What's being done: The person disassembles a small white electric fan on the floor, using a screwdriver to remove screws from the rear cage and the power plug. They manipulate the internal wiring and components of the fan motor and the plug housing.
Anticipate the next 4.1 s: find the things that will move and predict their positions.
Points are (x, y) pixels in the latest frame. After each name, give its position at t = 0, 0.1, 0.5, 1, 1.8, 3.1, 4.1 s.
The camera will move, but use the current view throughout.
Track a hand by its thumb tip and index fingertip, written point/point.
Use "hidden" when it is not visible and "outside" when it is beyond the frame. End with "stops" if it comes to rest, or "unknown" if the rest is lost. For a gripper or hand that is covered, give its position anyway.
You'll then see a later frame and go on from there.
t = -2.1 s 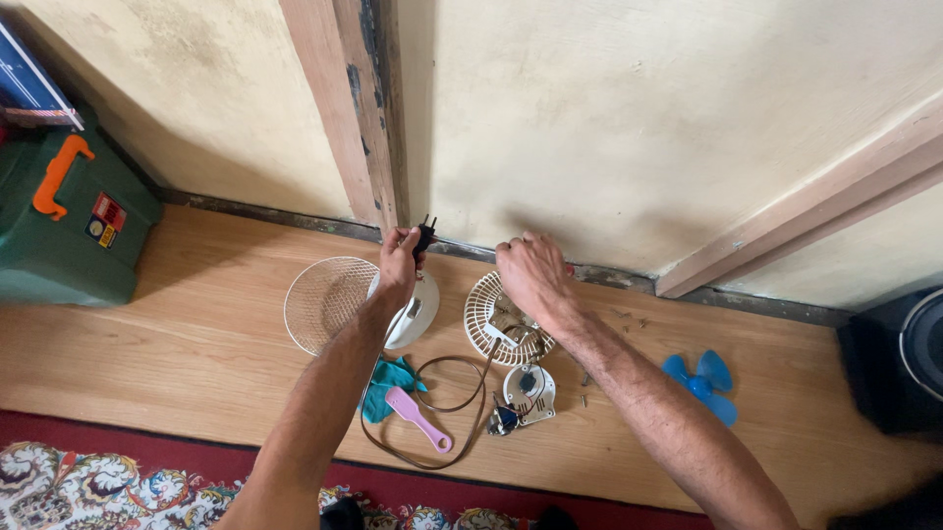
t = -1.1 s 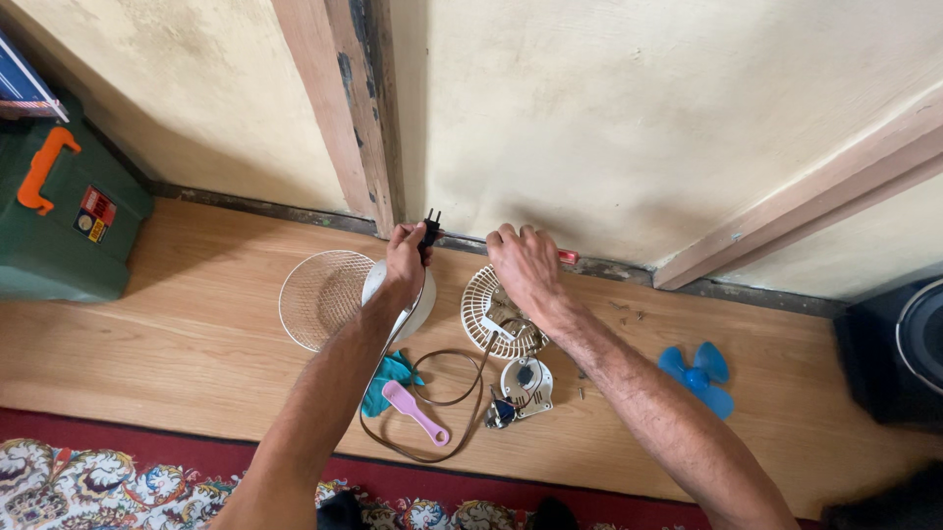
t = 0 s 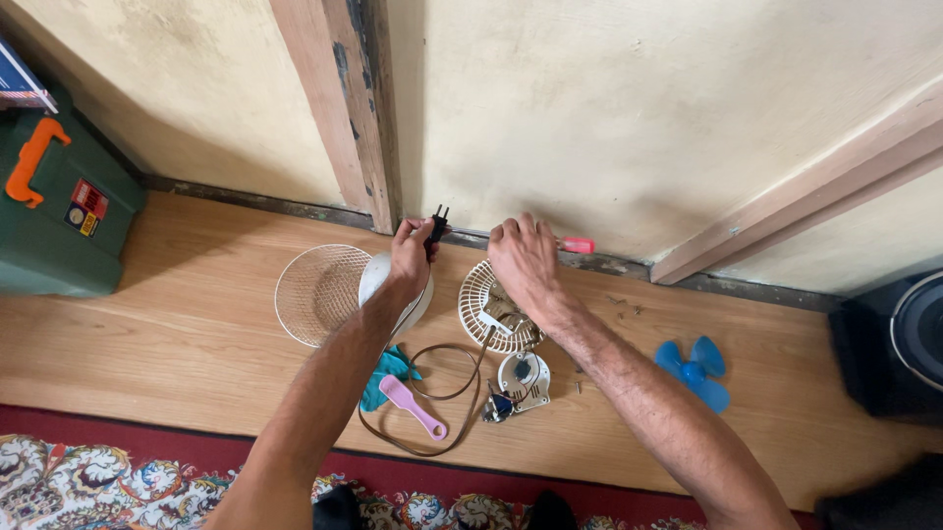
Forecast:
black power plug with brown cord: (436, 228) (437, 227) (440, 228) (441, 228) (448, 228) (457, 228) (461, 229)
left hand: (430, 220)/(425, 227) (430, 219)/(425, 228) (433, 220)/(427, 227) (433, 220)/(429, 226) (439, 220)/(436, 227) (447, 221)/(446, 228) (450, 221)/(450, 228)

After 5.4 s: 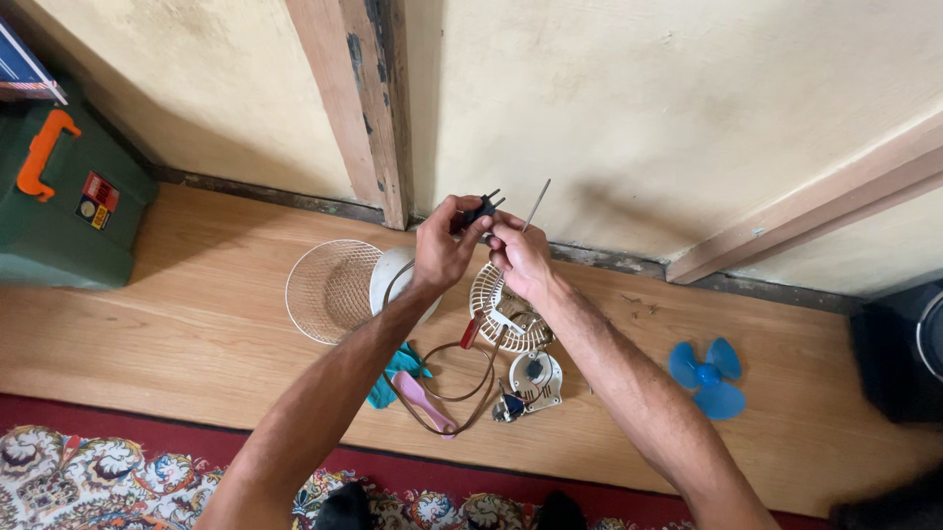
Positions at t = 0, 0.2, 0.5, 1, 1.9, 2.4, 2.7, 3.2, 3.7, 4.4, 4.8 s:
black power plug with brown cord: (480, 212) (478, 212) (470, 209) (478, 211) (448, 202) (384, 209) (293, 261) (243, 311) (247, 322) (242, 316) (232, 300)
red-handled screwdriver: (505, 265) (507, 265) (504, 263) (507, 262) (492, 258) (466, 277) (407, 295) (347, 338) (264, 292) (257, 283) (227, 285)
small plug screw: hidden hidden hidden hidden (459, 215) (409, 233) (350, 271) (277, 318) (266, 314) (252, 310) (248, 308)
left hand: (488, 219)/(475, 203) (487, 221)/(476, 206) (473, 216)/(467, 206) (490, 225)/(465, 197) (432, 196)/(445, 205) (375, 212)/(383, 211) (284, 259)/(294, 259) (237, 309)/(245, 308) (241, 322)/(249, 316) (238, 318)/(243, 311) (247, 306)/(244, 298)
right hand: (492, 225)/(485, 217) (491, 225)/(486, 218) (484, 221)/(476, 216) (488, 220)/(482, 212) (471, 206)/(465, 209) (429, 239)/(426, 238) (362, 270)/(363, 271) (291, 315)/(295, 317) (270, 305)/(276, 308) (266, 302)/(270, 299) (229, 314)/(214, 280)

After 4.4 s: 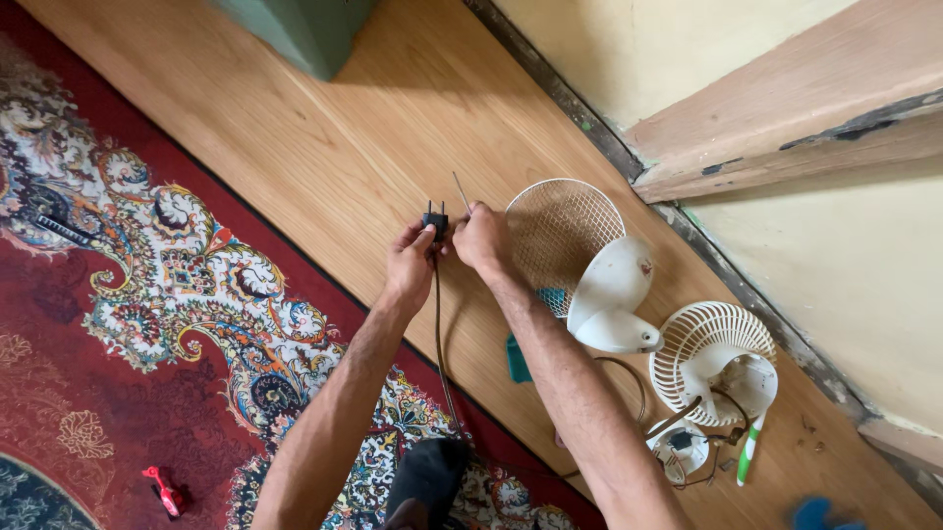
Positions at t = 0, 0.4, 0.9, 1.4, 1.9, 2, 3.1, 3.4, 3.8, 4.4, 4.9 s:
black power plug with brown cord: (435, 225) (457, 228) (553, 246) (637, 285) (663, 313) (669, 310) (673, 319) (680, 318) (676, 318) (684, 336) (675, 326)
red-handled screwdriver: (463, 194) (474, 223) (593, 250) (709, 310) (736, 333) (743, 332) (738, 340) (746, 339) (750, 341) (777, 351) (788, 368)
small plug screw: (452, 230) (464, 241) (485, 261) (516, 291) stops
left hand: (430, 226)/(437, 220) (458, 232)/(456, 217) (533, 259)/(544, 223) (621, 300)/(633, 251) (646, 325)/(660, 281) (648, 322)/(659, 276) (656, 334)/(667, 288) (661, 329)/(670, 286) (659, 337)/(667, 293) (658, 359)/(673, 324) (652, 349)/(658, 300)
right hand: (462, 221)/(466, 218) (461, 257)/(464, 209) (547, 272)/(561, 230) (641, 329)/(651, 265) (661, 351)/(681, 291) (668, 349)/(689, 289) (667, 356)/(692, 299) (673, 355)/(700, 298) (674, 356)/(700, 294) (687, 380)/(693, 311) (705, 380)/(701, 317)

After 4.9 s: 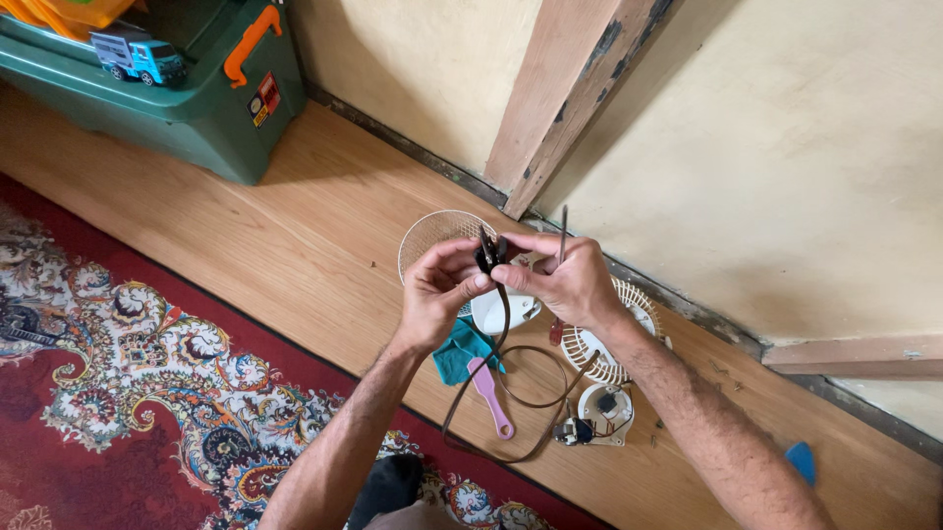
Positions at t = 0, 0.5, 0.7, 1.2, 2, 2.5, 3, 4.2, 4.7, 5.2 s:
black power plug with brown cord: (488, 253) (480, 248) (477, 247) (481, 258) (487, 267) (491, 264) (492, 258) (410, 245) (337, 265) (340, 281)
red-handled screwdriver: (561, 256) (564, 278) (564, 281) (552, 290) (553, 276) (556, 277) (556, 276) (495, 303) (453, 324) (415, 311)
black plug cover half: (501, 252) (517, 241) (520, 243) (531, 259) (534, 254) (539, 253) (539, 250) (460, 269) (399, 281) (372, 276)
left hand: (483, 279)/(478, 242) (473, 269)/(470, 234) (469, 268)/(467, 232) (467, 275)/(472, 241) (471, 281)/(481, 250) (473, 276)/(485, 248) (489, 271)/(501, 252) (407, 259)/(415, 240) (331, 269)/(337, 267) (336, 284)/(340, 282)
right hand: (503, 276)/(505, 243) (527, 242)/(512, 231) (533, 237)/(512, 239) (532, 235)/(517, 244) (503, 249)/(496, 250) (507, 248)/(499, 246) (508, 245)/(501, 246) (459, 270)/(460, 260) (403, 286)/(406, 291) (376, 283)/(380, 289)

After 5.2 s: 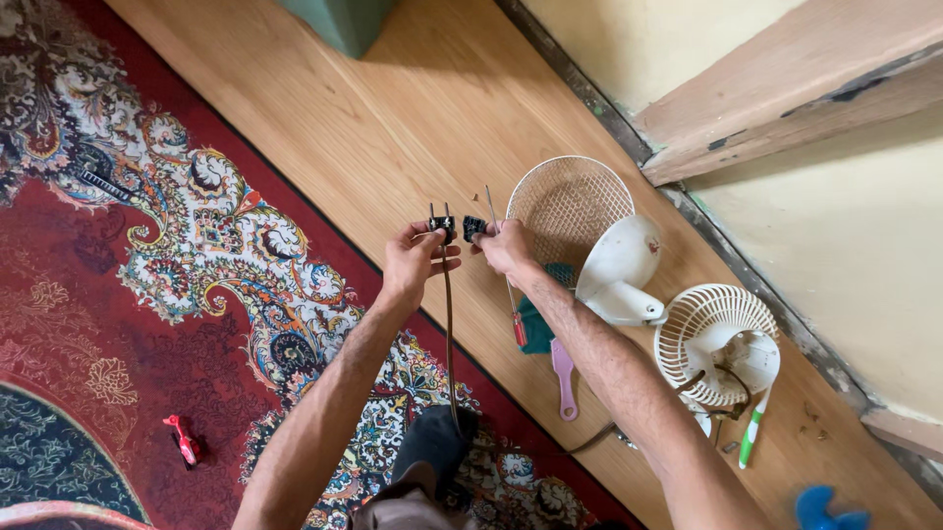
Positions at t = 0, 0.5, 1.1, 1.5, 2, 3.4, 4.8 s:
black power plug with brown cord: (442, 228) (443, 225) (500, 201) (637, 231) (790, 283) outside outside
red-handled screwdriver: (507, 277) (498, 271) (600, 279) (729, 279) (885, 346) outside outside
left hand: (438, 231)/(441, 228) (440, 228)/(440, 226) (497, 205)/(505, 191) (633, 243)/(644, 225) (785, 301)/(790, 271) outside outside
right hand: (474, 235)/(476, 243) (471, 229)/(465, 226) (566, 194)/(549, 181) (685, 229)/(662, 215) (842, 289)/(811, 277) outside outside

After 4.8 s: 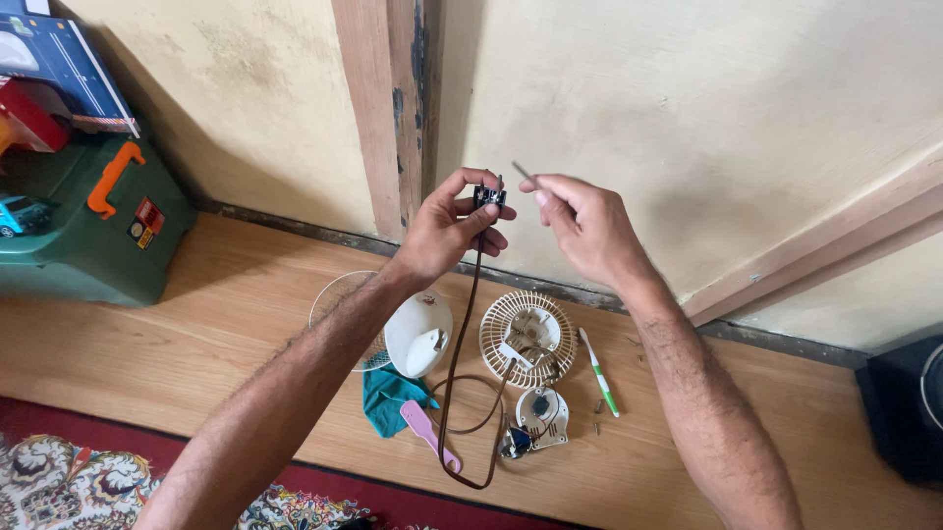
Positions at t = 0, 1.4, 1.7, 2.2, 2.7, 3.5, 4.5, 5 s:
black power plug with brown cord: (489, 197) (491, 197) (493, 201) (487, 201) (489, 199) (493, 208) (495, 209) (507, 217)
red-handled screwdriver: (530, 178) (658, 286) (669, 299) (641, 254) (643, 246) (641, 247) (636, 258) (582, 251)
left hand: (492, 207)/(498, 188) (502, 202)/(505, 187) (505, 207)/(507, 195) (496, 198)/(502, 194) (495, 192)/(504, 193) (491, 181)/(502, 196) (498, 179)/(508, 194) (516, 194)/(522, 201)
right hand: (538, 196)/(529, 187) (530, 221)/(523, 204) (533, 223)/(522, 225) (529, 218)/(528, 205) (534, 212)/(532, 204) (522, 213)/(527, 207) (527, 212)/(527, 204) (526, 207)/(527, 194)

